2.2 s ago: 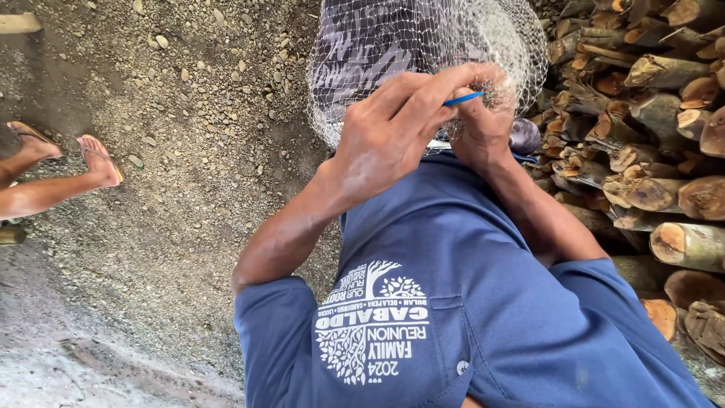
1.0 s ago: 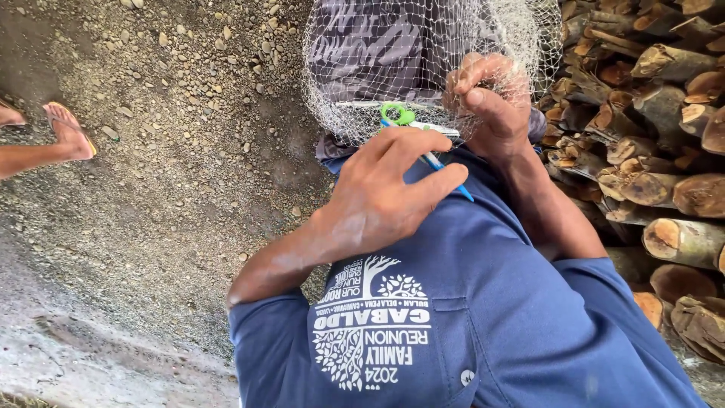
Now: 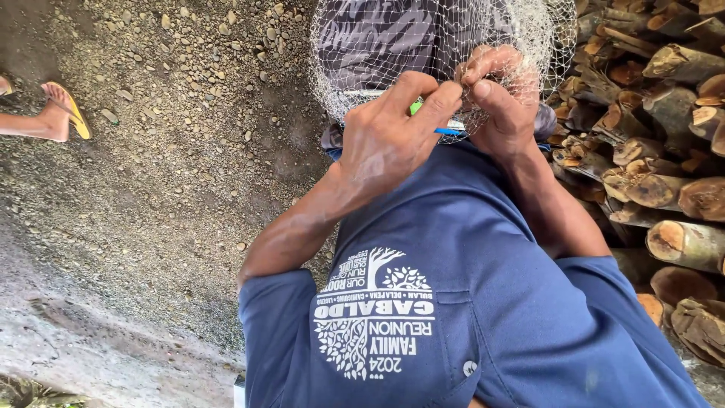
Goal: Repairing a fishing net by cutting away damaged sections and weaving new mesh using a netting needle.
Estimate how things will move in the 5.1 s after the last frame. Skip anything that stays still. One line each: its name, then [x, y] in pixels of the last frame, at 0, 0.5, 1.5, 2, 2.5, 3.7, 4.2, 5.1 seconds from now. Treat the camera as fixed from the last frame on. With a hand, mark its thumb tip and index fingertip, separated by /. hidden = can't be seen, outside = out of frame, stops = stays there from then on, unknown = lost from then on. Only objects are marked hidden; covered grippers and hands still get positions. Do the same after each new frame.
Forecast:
blue plastic netting needle: [442, 130] [427, 145] [378, 197] [387, 156] [382, 129] [369, 65] [374, 51] [498, 39]
white mesh fishing net: [451, 59] [450, 68] [448, 79] [465, 67] [472, 57] [477, 49] [478, 48] [489, 55]
left hand: [445, 95]/[457, 89] [436, 120]/[451, 113] [418, 175]/[434, 168] [416, 131]/[424, 108] [415, 135]/[405, 84] [362, 75]/[375, 49] [371, 65]/[383, 33] [480, 42]/[481, 40]
right hand: [475, 87]/[473, 78] [468, 94]/[466, 88] [454, 103]/[464, 103] [522, 61]/[512, 60] [554, 53]/[538, 55] [555, 50]/[537, 52] [560, 43]/[539, 47] [544, 55]/[520, 56]

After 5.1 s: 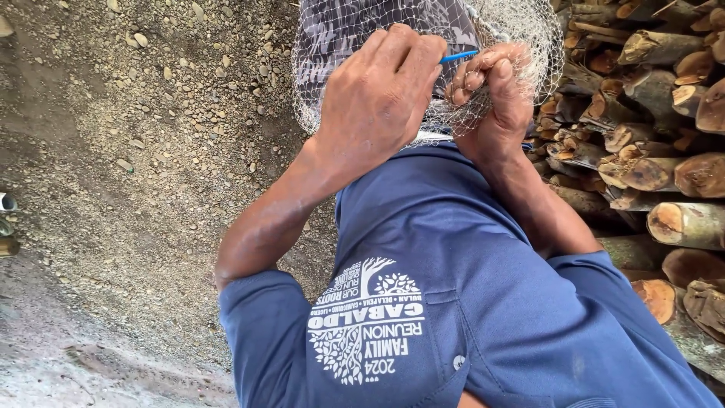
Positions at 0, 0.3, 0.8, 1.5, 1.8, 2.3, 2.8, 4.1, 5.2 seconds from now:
blue plastic netting needle: [449, 58] [445, 58] [407, 54] [429, 59] [452, 55] [550, 203] [629, 245] [614, 275] [456, 50]
white mesh fishing net: [451, 70] [449, 70] [446, 68] [442, 61] [428, 33] [411, 54] [409, 52] [410, 57] [441, 68]
left hand: [434, 62]/[434, 60] [433, 64]/[436, 52] [411, 44]/[435, 38] [430, 65]/[433, 47] [490, 62]/[507, 36] [573, 242]/[596, 240] [612, 249]/[645, 245] [580, 254]/[598, 256] [424, 55]/[436, 49]
right hand: [500, 64]/[480, 68] [496, 65]/[479, 68] [491, 64]/[477, 67] [487, 62]/[469, 68] [478, 69]/[453, 48] [470, 70]/[464, 70] [461, 77]/[472, 58] [471, 81]/[485, 42] [526, 41]/[505, 50]

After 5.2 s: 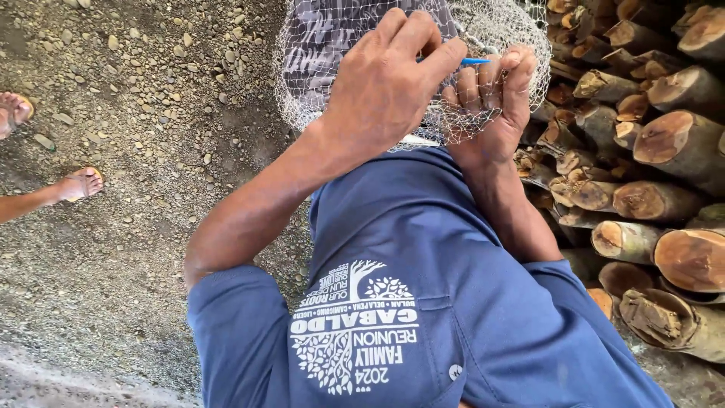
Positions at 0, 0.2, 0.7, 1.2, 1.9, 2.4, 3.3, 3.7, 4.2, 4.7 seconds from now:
blue plastic netting needle: [467, 61] [421, 65] [491, 85] [479, 220] [392, 183] [414, 197] [475, 203] [468, 197] [480, 99] [451, 58]
white mesh fishing net: [444, 77] [444, 80] [426, 64] [421, 77] [423, 79] [419, 84] [446, 79] [444, 78] [447, 67] [458, 91]
left hand: [435, 62]/[448, 58] [444, 62]/[453, 64] [497, 96]/[511, 59] [495, 249]/[507, 247] [420, 172]/[420, 121] [449, 194]/[470, 164] [488, 182]/[516, 152] [492, 175]/[509, 139] [463, 105]/[487, 73] [471, 56]/[485, 55]
right hand: [526, 63]/[507, 68] [523, 61]/[504, 70] [488, 63]/[464, 49] [488, 82]/[479, 70] [499, 79]/[488, 82] [464, 107]/[470, 92] [579, 68]/[560, 62] [568, 69]/[547, 71] [542, 82]/[543, 79] [522, 75]/[538, 71]

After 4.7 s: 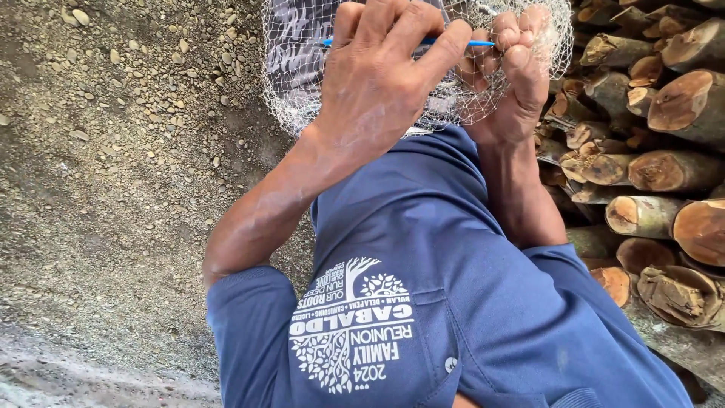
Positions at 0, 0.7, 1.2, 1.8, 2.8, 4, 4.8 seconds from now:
blue plastic netting needle: [426, 42] [432, 30] [458, 46] [444, 43] [454, 70] [480, 96] [453, 81]
white mesh fishing net: [442, 75] [441, 73] [437, 67] [388, 51] [425, 64] [420, 79] [419, 93]
left hand: [447, 37]/[461, 35] [447, 35]/[468, 29] [465, 49]/[473, 23] [483, 90]/[490, 71] [495, 120]/[492, 106] [460, 92]/[466, 88] [411, 73]/[435, 66]
right hand: [508, 52]/[525, 44] [502, 51]/[514, 42] [489, 58]/[496, 41] [472, 64]/[484, 56] [458, 86]/[473, 80] [455, 97]/[462, 78] [460, 97]/[469, 76]

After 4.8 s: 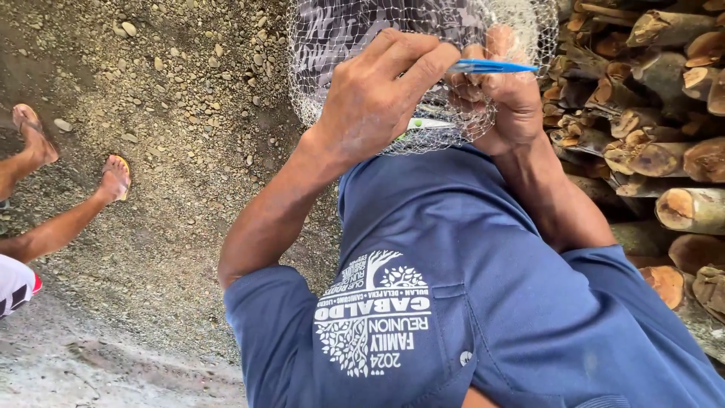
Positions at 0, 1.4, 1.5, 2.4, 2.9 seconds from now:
blue plastic netting needle: [476, 67] [423, 59] [422, 59] [428, 56] [427, 56]
white mesh fishing net: [442, 82] [433, 75] [432, 74] [440, 49] [440, 48]
left hand: [431, 60]/[457, 52] [380, 56]/[400, 46] [381, 54]/[400, 47] [392, 46]/[406, 42] [403, 48]/[413, 43]
right hand: [485, 83]/[495, 62] [504, 72]/[497, 68] [502, 72]/[506, 66] [493, 79]/[503, 66] [489, 80]/[501, 66]

